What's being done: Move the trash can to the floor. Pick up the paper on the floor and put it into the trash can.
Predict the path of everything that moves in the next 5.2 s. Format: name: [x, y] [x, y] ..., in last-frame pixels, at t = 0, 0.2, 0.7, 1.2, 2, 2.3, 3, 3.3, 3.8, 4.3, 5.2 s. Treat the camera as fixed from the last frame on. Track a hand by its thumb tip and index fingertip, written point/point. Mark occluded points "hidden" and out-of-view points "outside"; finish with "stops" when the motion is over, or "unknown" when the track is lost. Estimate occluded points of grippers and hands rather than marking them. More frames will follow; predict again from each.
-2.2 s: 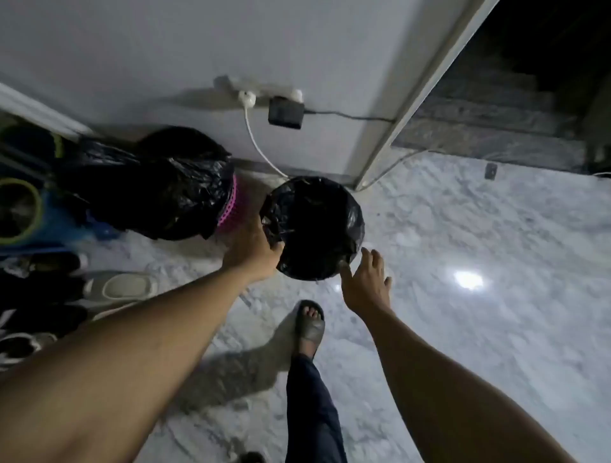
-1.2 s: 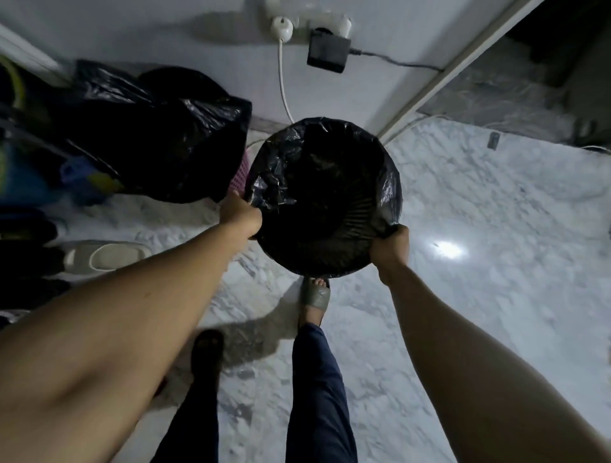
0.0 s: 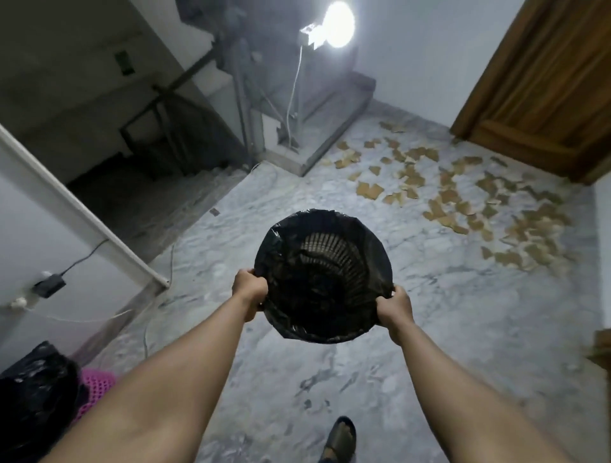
black trash can with liner: [324, 276] [375, 245] [431, 138] [435, 86] [422, 57] [405, 90] [379, 112] [373, 117] [374, 120] [372, 121] [371, 127]
left hand: [261, 285]/[267, 276] [315, 248]/[320, 247] [385, 154]/[383, 156] [399, 101]/[397, 97] [399, 76]/[397, 76] [386, 103]/[383, 102] [363, 118]/[363, 118] [360, 122]/[359, 123] [363, 119]/[361, 123] [368, 127]/[364, 130] [366, 186]/[371, 180]
right hand: [378, 299]/[378, 289] [427, 273]/[422, 262] [449, 168]/[454, 171] [445, 116]/[453, 115] [428, 83]/[432, 80] [408, 116]/[411, 113] [383, 130]/[383, 127] [379, 133]/[379, 131] [383, 127]/[383, 127] [379, 128]/[381, 127] [371, 189]/[374, 180]

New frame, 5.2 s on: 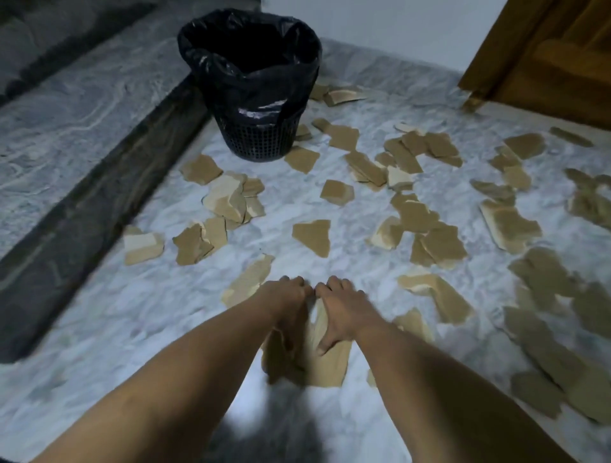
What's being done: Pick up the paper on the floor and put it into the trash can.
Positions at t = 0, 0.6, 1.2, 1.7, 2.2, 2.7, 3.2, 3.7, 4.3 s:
bunch of small brown cardboard scraps: [284, 355] [293, 339] [327, 373] [325, 359] [313, 310] [332, 309] [328, 307] [329, 307] [316, 311]
stack of flat tan cardboard pieces: [329, 351] [360, 317] [386, 380] [382, 375] [378, 363] [392, 384] [398, 355] [409, 361] [411, 310]
left hand: [297, 352]/[309, 296] [284, 338]/[294, 316] [335, 382]/[340, 342] [330, 364]/[339, 326] [324, 312]/[323, 274] [345, 310]/[340, 266] [341, 308]/[332, 258] [342, 308]/[334, 259] [327, 313]/[317, 261]
right hand: [319, 354]/[320, 298] [352, 304]/[358, 291] [380, 363]/[384, 340] [378, 356]/[386, 334] [379, 337]/[390, 347] [387, 400]/[397, 348] [390, 358]/[421, 306] [398, 362]/[419, 345] [405, 309]/[423, 303]

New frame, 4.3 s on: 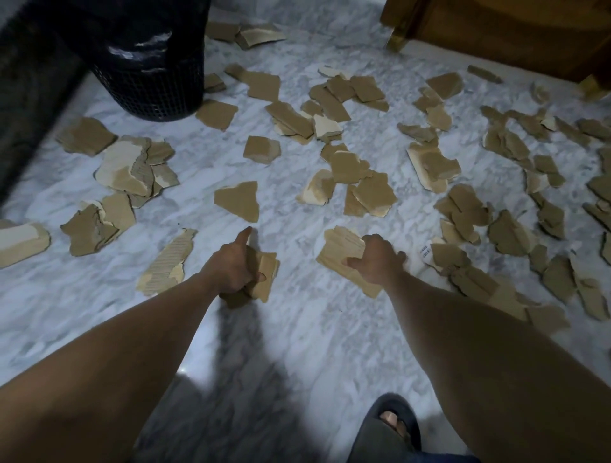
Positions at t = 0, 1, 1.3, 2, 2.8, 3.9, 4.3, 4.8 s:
bunch of small brown cardboard scraps: [254, 278] [190, 271] [210, 269] [235, 267] [248, 214] [232, 256] [232, 272] [112, 238]
stack of flat tan cardboard pieces: [348, 260] [304, 251] [348, 259] [352, 285] [308, 185] [281, 223] [271, 228] [204, 235]
left hand: [264, 278]/[247, 226] [203, 268]/[173, 254] [207, 268]/[197, 232] [240, 267]/[222, 213] [261, 214]/[239, 192] [239, 252]/[210, 232] [223, 264]/[203, 241] [121, 222]/[97, 224]
right hand: [342, 260]/[360, 251] [297, 251]/[315, 227] [337, 256]/[362, 226] [339, 279]/[372, 266] [298, 178]/[312, 184] [278, 228]/[318, 163] [275, 223]/[266, 175] [213, 230]/[193, 185]

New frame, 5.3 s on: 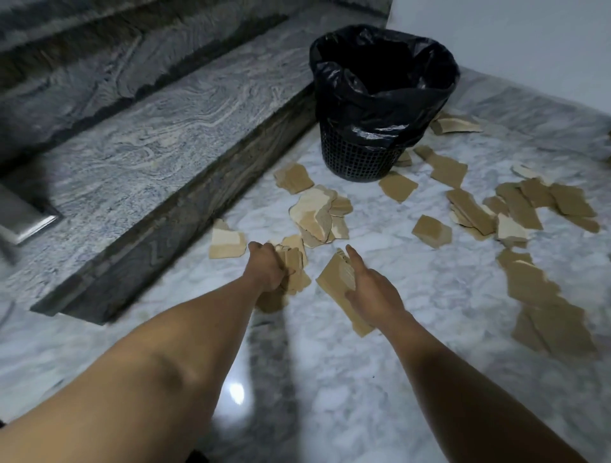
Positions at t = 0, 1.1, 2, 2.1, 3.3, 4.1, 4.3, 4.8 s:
black trash can with liner: [378, 99] [378, 99] [378, 99] [378, 99] [375, 93] outside [584, 14] [542, 71]
bunch of small brown cardboard scraps: [284, 277] [229, 290] [284, 270] [307, 259] hidden hidden hidden hidden
stack of flat tan cardboard pieces: [344, 290] [273, 269] [339, 269] [358, 253] hidden hidden hidden hidden
left hand: [291, 264]/[276, 254] [237, 280]/[219, 267] [291, 256]/[256, 235] [312, 246]/[291, 232] [358, 84]/[347, 67] outside [553, 39]/[513, 30] [534, 60]/[512, 62]
right hand: [351, 289]/[352, 244] [268, 266]/[289, 248] [333, 264]/[353, 254] [352, 247]/[370, 241] [401, 84]/[429, 67] outside outside [598, 76]/outside

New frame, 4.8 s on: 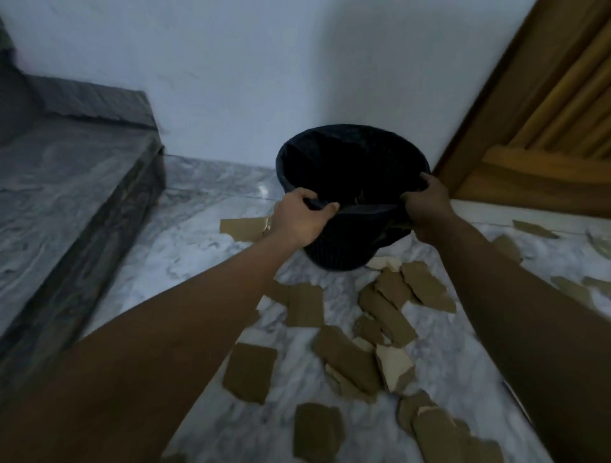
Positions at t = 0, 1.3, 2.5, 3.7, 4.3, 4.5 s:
black trash can with liner: [351, 193] [353, 208] stops
bunch of cream and brown cardboard scraps: hidden outside [171, 441] [168, 431] [257, 407] [298, 431]
left hand: [340, 201]/[318, 196] outside/[86, 419] outside outside/[127, 454] outside/[178, 445] outside
right hand: [404, 195]/[421, 174] outside [149, 462]/[194, 423] outside/[168, 460] [234, 447]/[295, 377] [277, 457]/[347, 395]

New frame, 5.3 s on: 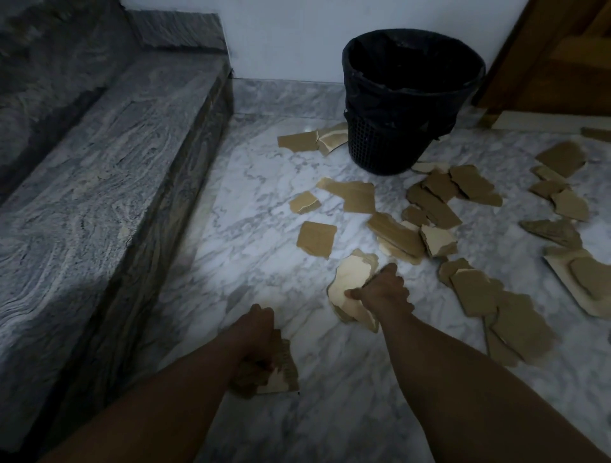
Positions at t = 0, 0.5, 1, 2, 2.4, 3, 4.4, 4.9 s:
bunch of brown cardboard scraps: [268, 368] [267, 373] [266, 375] [305, 290] [317, 261] [319, 262] [314, 287] [372, 273]
bunch of cream and brown cardboard scraps: [352, 286] [350, 282] [350, 282] [360, 255] [381, 244] [357, 250] [353, 269] [448, 248]
left hand: [276, 365]/[270, 320] [274, 352]/[269, 324] [282, 369]/[281, 332] [321, 284]/[312, 260] [339, 253]/[325, 243] [330, 248]/[311, 222] [324, 277]/[297, 229] [397, 267]/[363, 230]
right hand: [345, 293]/[387, 272] [342, 293]/[383, 241] [345, 293]/[387, 244] [346, 263]/[379, 245] [378, 248]/[400, 230] [355, 260]/[374, 237] [350, 278]/[380, 249] [440, 249]/[443, 255]

